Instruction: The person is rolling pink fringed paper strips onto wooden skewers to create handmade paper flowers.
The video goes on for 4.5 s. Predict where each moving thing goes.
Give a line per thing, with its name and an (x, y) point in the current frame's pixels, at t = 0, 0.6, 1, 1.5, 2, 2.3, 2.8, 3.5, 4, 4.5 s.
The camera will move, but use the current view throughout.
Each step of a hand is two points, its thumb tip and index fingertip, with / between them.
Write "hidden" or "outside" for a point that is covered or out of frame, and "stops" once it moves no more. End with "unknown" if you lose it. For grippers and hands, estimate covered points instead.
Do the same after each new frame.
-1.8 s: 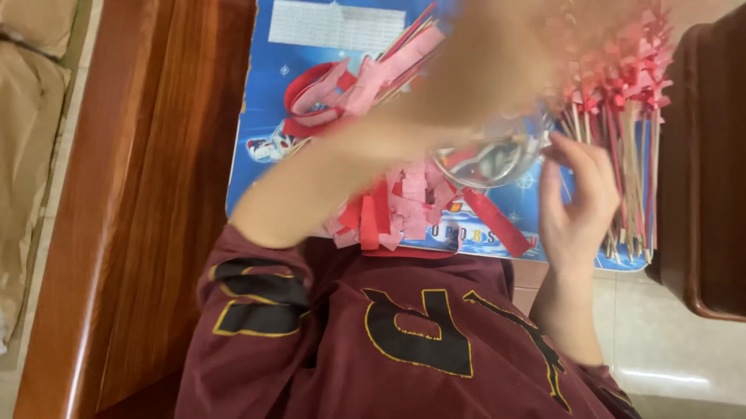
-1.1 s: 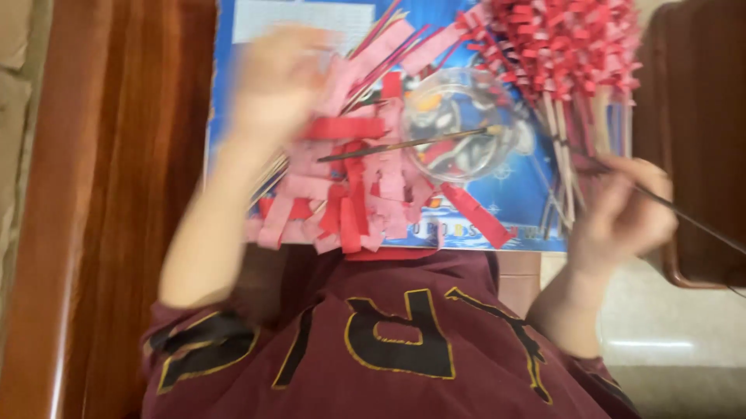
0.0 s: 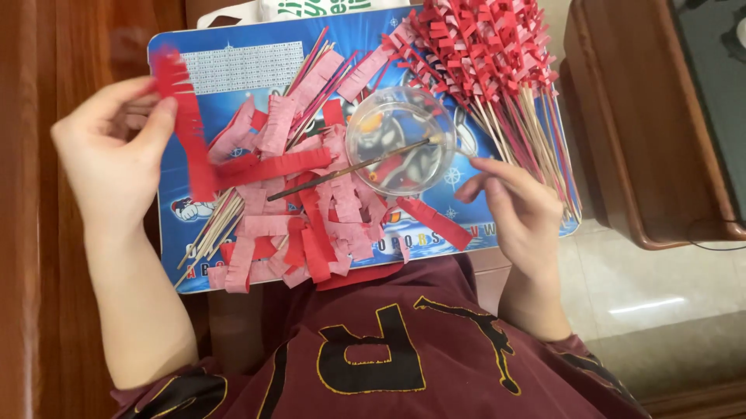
wooden skewer: (516, 202) (491, 235) (460, 178) (478, 161) (461, 144) (481, 145) (483, 127) (432, 151) (425, 156) (431, 155)
pink and red fringed paper strip: (192, 134) (455, 170) (468, 209) (457, 191) (429, 177) (397, 152) (384, 109) (343, 110) (339, 83) (340, 81)
left hand: (170, 103)/(163, 84) (412, 162)/(416, 148) (459, 241)/(477, 231) (420, 201)/(433, 198) (379, 140)/(395, 130) (377, 130)/(378, 117) (363, 93)/(361, 68) (351, 56)/(354, 35) (356, 60)/(365, 46) (371, 71)/(367, 44)
right hand: (487, 181)/(477, 160) (491, 169)/(448, 177) (465, 193)/(448, 166) (465, 202)/(465, 166) (451, 203)/(449, 171) (470, 186)/(465, 159) (486, 195)/(497, 159) (451, 209)/(452, 179) (449, 210)/(452, 182) (454, 209)/(458, 183)

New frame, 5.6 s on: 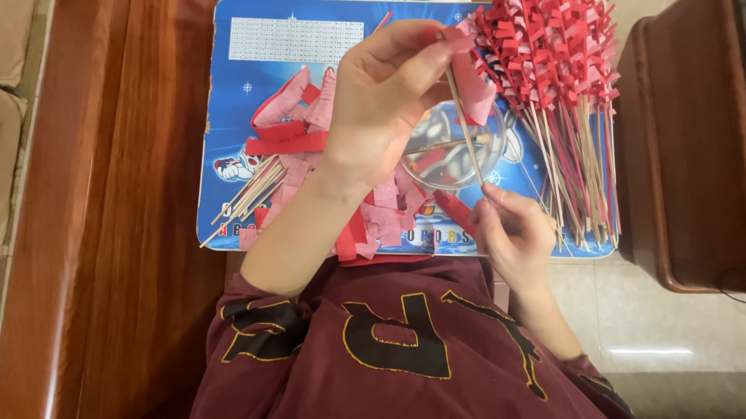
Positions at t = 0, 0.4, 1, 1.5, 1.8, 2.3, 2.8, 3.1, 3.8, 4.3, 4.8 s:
wooden skewer: (474, 161) (471, 165) (460, 167) (464, 162) (469, 156) (462, 152) (463, 153) (465, 153) (472, 151) stops
pink and red fringed paper strip: (472, 84) (480, 113) (456, 127) (467, 127) (484, 117) (475, 107) (469, 108) (466, 108) (487, 110) (489, 115) (481, 104)
left hand: (438, 51)/(452, 44) (440, 60)/(445, 54) (431, 62)/(445, 51) (423, 63)/(449, 69) (441, 73)/(457, 46) (439, 67)/(451, 51) (438, 64)/(462, 57) (437, 64)/(466, 67) (458, 75)/(481, 58) (450, 73)/(471, 61) (451, 80)/(475, 72)
right hand: (483, 205)/(490, 187) (484, 214)/(486, 193) (483, 219)/(471, 200) (486, 210)/(475, 196) (491, 208)/(478, 195) (472, 209)/(465, 196) (479, 211)/(459, 207) (485, 207)/(463, 207) (486, 200)/(458, 191) stops

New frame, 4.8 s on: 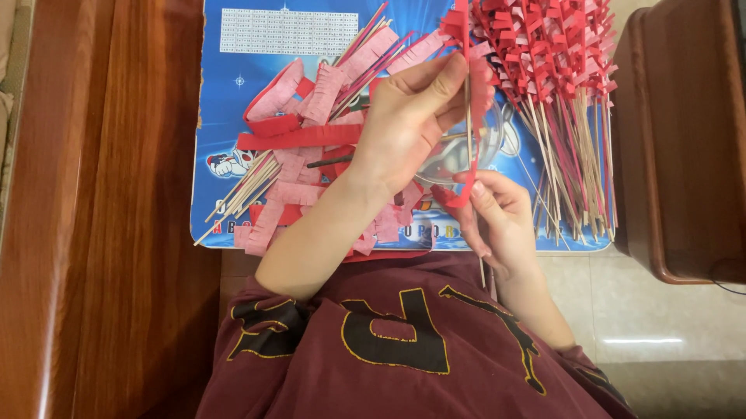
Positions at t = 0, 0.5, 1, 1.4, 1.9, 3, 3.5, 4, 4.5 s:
wooden skewer: (470, 137) (475, 134) (477, 131) (461, 111) (459, 111) (457, 116) (465, 117) (470, 121) (458, 110)
pink and red fringed paper strip: (480, 93) (489, 93) (492, 98) (465, 80) (469, 82) (457, 80) (467, 76) (473, 71) (456, 59)
left hand: (450, 69)/(473, 60) (455, 82)/(482, 79) (462, 98)/(487, 84) (454, 102)/(472, 97) (450, 94)/(466, 81) (450, 102)/(460, 86) (452, 100)/(471, 92) (459, 108)/(478, 99) (449, 95)/(465, 81)

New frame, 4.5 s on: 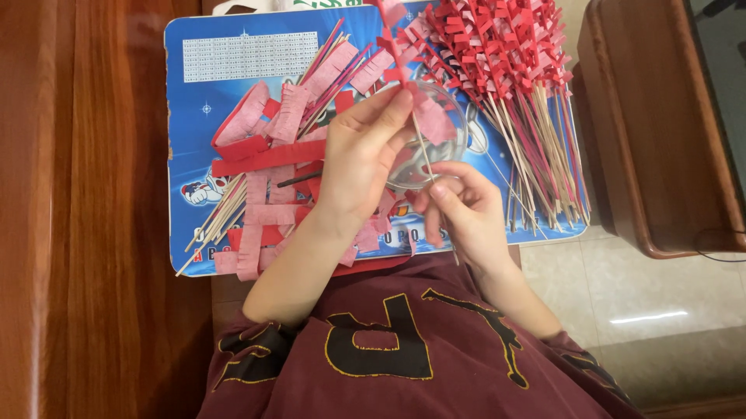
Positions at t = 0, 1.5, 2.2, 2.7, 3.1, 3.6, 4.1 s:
wooden skewer: (415, 119) (387, 115) (385, 117) (403, 128) (396, 123) (415, 121) (424, 123)
pink and red fringed paper strip: (403, 72) (369, 75) (361, 70) (379, 73) (361, 68) (384, 65) (397, 65)
left hand: (402, 106)/(415, 92) (381, 114)/(384, 103) (378, 113)/(381, 104) (390, 118)/(399, 104) (384, 114)/(387, 102) (399, 121)/(413, 106) (418, 135)/(429, 118)
right hand: (440, 184)/(429, 170) (436, 142)/(424, 112) (480, 138)/(454, 111) (459, 154)/(436, 123) (423, 174)/(422, 151) (436, 165)/(431, 145) (444, 162)/(437, 141)

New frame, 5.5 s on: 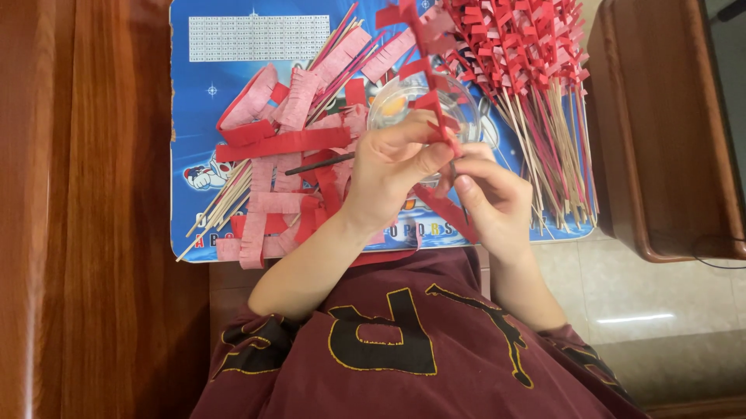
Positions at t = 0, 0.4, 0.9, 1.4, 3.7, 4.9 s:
wooden skewer: (441, 122) (572, 111) (546, 99) hidden hidden hidden
pink and red fringed paper strip: (424, 58) (600, 48) (545, 48) hidden hidden hidden
curled red and pink fringed paper strip: (247, 104) (247, 104) (247, 99) (232, 96) (205, 71) (205, 71)
pink fringed paper strip with red back: (297, 99) (297, 99) (297, 99) (297, 99) (297, 99) (308, 87)
left hand: (443, 153)/(454, 146) (412, 126)/(434, 106) (259, 75)/(254, 82) (220, 64)/(212, 65) (560, 42)/(560, 8) (312, 44)/(302, 17)
right hand: (457, 182)/(448, 169) (534, 168)/(529, 169) (523, 151)/(527, 150) (550, 154)/(552, 137) (513, 140)/(513, 132) (517, 125)/(501, 131)

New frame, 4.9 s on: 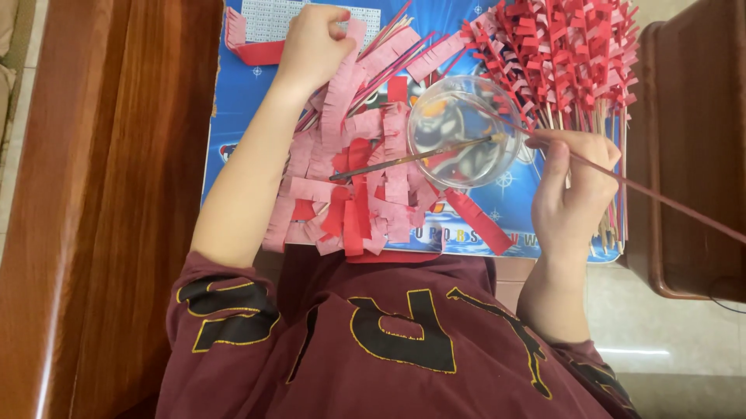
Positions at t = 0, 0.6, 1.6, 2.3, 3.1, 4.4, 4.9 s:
pink-sided wooden skewer: (635, 186) (603, 215) (549, 169) (533, 158) (540, 156) (559, 142) (576, 145)
pink fringed paper strip with red back: (343, 81) (374, 52) (344, 70) (346, 85) (408, 97) (506, 181) (531, 158)
left hand: (351, 40)/(344, 13) (396, 35)/(391, 24) (362, 90)/(349, 7) (353, 39)/(360, 33) (432, 112)/(423, 97) (519, 214)/(538, 126) (526, 173)/(531, 160)
right hand: (553, 138)/(535, 143) (549, 172)/(539, 158) (532, 168)/(529, 154) (518, 167)/(526, 128) (548, 172)/(535, 135) (523, 193)/(531, 184) (541, 171)/(550, 164)

